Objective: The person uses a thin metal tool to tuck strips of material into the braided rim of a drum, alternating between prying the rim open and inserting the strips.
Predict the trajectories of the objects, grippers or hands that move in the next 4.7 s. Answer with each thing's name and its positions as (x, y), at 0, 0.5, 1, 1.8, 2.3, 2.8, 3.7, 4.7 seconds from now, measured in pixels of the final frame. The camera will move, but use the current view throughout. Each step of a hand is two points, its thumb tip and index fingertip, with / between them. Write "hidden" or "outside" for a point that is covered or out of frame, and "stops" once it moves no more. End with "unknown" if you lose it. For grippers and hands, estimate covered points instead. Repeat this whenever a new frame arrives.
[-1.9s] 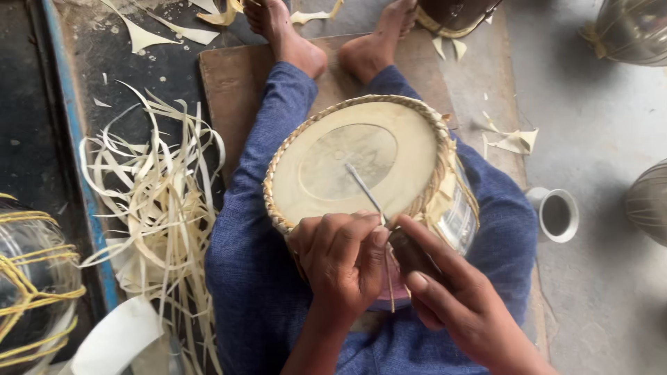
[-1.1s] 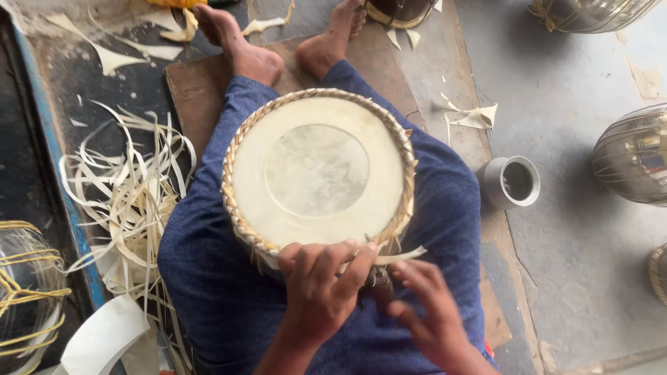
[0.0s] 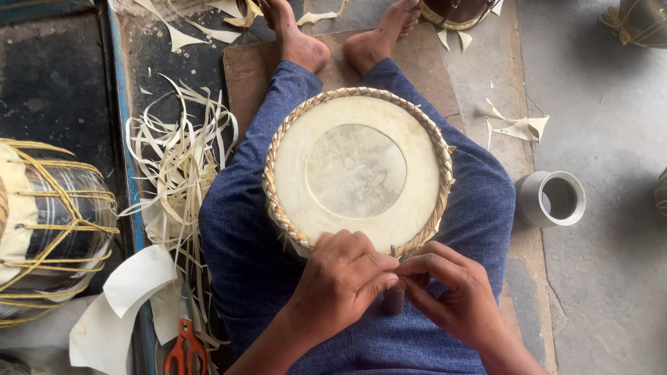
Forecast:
drum with braided rim: (357, 175) (349, 174) (347, 170) (342, 158) (343, 156) (351, 171) (360, 177) (350, 171)
metal awl with wooden handle: (394, 295) (394, 295) (394, 295) (386, 262) (446, 319) (471, 311) (545, 286) (545, 286)
thin pale hide strip: hidden hidden hidden (365, 200) (359, 157) (366, 228) (362, 247) (363, 252)
left hand: (397, 283)/(392, 268) (383, 257)/(377, 253) (387, 250)/(379, 245) (384, 207)/(371, 191) (373, 181)/(367, 161) (380, 241)/(385, 222) (382, 254)/(385, 238) (359, 256)/(367, 233)
right hand: (399, 284)/(401, 272) (416, 256)/(418, 249) (402, 253)/(400, 236) (375, 289)/(371, 257) (453, 310)/(452, 302) (465, 287)/(467, 274) (397, 264)/(403, 254) (374, 288)/(388, 280)

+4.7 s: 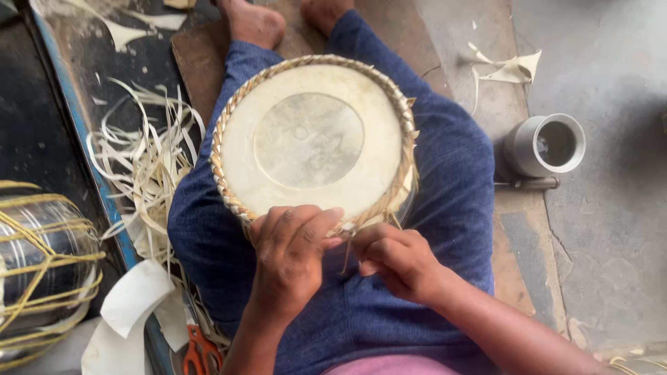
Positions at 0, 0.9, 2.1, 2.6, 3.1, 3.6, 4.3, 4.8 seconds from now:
drum with braided rim: (313, 148) (333, 144) (310, 167) (285, 155) (277, 157) (281, 165) (300, 174) (293, 177)
metal awl with wooden handle: (532, 184) (527, 197) (542, 110) (356, 170) (291, 207) (288, 200) (281, 184) (290, 197)
thin pale hide strip: (349, 227) (337, 288) stops
left hand: (338, 235)/(339, 212) (334, 205)/(335, 188) (319, 248)/(316, 231) (297, 240)/(290, 221) (283, 235)/(276, 219) (281, 242)/(274, 229) (286, 251)/(282, 244) unknown
right hand: (357, 265)/(371, 255) (536, 201)/(540, 192) (513, 131)/(536, 113) (347, 160)/(354, 148) (293, 145)/(300, 153) (259, 155)/(250, 179) (299, 156)/(296, 170) (517, 280)/(520, 276)

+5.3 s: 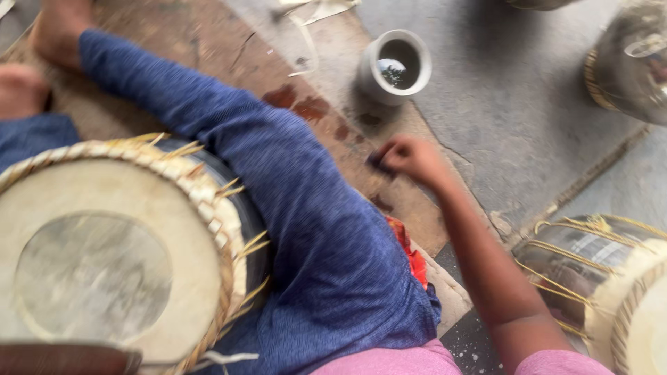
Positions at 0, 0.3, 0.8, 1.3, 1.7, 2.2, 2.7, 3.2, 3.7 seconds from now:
drum with braided rim: (115, 260) (115, 256) (97, 274) (71, 290) (55, 302) (74, 280) (74, 279) (70, 279) (69, 286)
metal awl with wooden handle: (71, 359) (87, 341) (123, 322) (114, 314) (114, 306) (132, 294) (133, 296) (127, 293) (122, 301)
small dark cloth: (380, 164) (406, 58) (402, 31) (265, 252) (208, 296) (225, 237) (236, 311) (238, 299) (294, 246)
left hand: (136, 336)/(123, 339) (135, 346)/(119, 352) (139, 360)/(123, 354) (125, 358)/(105, 352) (124, 357)/(101, 353) (132, 346)/(120, 331) (131, 345)/(120, 326) (130, 346)/(120, 327) (133, 351)/(116, 347)
right hand: (394, 157)/(382, 154) (415, 54)/(409, 46) (409, 30)/(401, 14) (282, 258)/(253, 239) (228, 294)/(194, 298) (238, 233)/(216, 236) (248, 302)/(234, 311) (246, 306)/(231, 314) (314, 247)/(317, 246)

